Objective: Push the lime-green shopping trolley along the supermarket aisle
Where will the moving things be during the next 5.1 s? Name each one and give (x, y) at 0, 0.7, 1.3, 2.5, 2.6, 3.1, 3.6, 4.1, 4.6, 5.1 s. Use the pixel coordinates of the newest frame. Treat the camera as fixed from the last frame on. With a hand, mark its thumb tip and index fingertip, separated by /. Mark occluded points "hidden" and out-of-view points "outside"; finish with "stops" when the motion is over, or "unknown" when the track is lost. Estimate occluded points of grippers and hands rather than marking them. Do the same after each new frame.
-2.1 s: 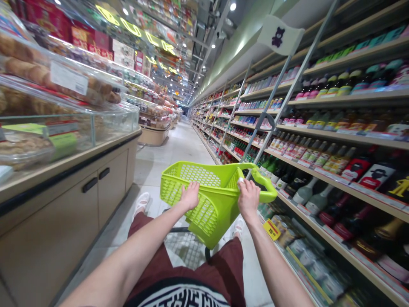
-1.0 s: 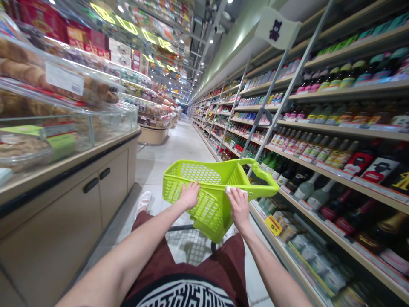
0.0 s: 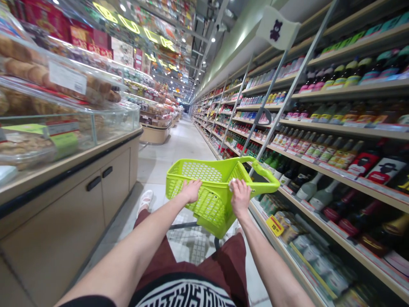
small white wipe: (233, 182) (205, 182) (201, 182) (213, 204) (212, 211) (205, 206) (191, 197) (176, 193) (185, 189) (198, 188)
left hand: (195, 196)/(204, 184) (190, 195)/(196, 182) (187, 196)/(192, 183) (178, 195)/(184, 181) (178, 195)/(184, 182) (174, 196)/(180, 183) (169, 195)/(176, 183) (161, 202)/(167, 188) (167, 205)/(171, 191) (181, 208)/(187, 195)
right hand: (236, 192)/(231, 183) (210, 192)/(203, 185) (207, 193)/(199, 184) (220, 215)/(212, 210) (218, 217)/(210, 213) (210, 213)/(202, 209) (195, 206)/(189, 200) (178, 202)/(173, 198) (188, 197)/(183, 193) (200, 196)/(195, 191)

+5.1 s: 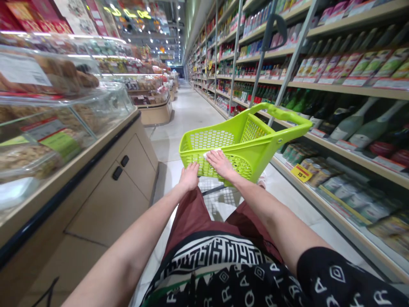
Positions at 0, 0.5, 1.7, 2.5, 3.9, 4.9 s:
small white wipe: (208, 155) (224, 152) (263, 138) (226, 160) (184, 154) (204, 156)
left hand: (196, 178)/(199, 165) (212, 178)/(217, 164) (236, 171)/(243, 158) (215, 171)/(220, 159) (177, 178)/(177, 166) (201, 176)/(202, 164)
right hand: (212, 163)/(205, 159) (229, 162)/(222, 158) (266, 151)/(259, 143) (229, 167)/(223, 162) (189, 163)/(182, 160) (211, 164)/(203, 160)

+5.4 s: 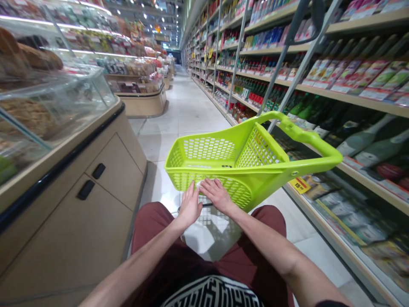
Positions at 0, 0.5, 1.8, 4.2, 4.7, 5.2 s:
lime-green shopping trolley: (231, 169) (226, 164) (228, 162) (229, 144) stops
small white wipe: (201, 185) (216, 173) (259, 152) (234, 157) (232, 152) (216, 167)
left hand: (198, 202)/(200, 188) (209, 209)/(212, 193) (189, 180)/(191, 164) unknown
right hand: (207, 193)/(199, 189) (223, 185)/(216, 179) (268, 164)/(257, 155) (240, 161)/(233, 156) (236, 160)/(229, 152) (225, 172)/(217, 165)

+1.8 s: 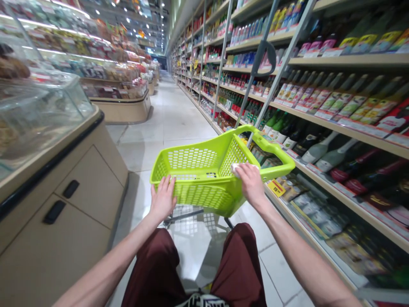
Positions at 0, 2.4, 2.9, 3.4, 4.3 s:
lime-green shopping trolley: (210, 177) (212, 158) (213, 158) (212, 156) (227, 161)
small white wipe: (236, 168) (217, 170) (214, 166) (200, 180) (208, 176)
right hand: (243, 178)/(235, 170) (222, 174)/(216, 169) (218, 173)/(211, 166) (208, 185)/(201, 179) (208, 185)/(202, 179)

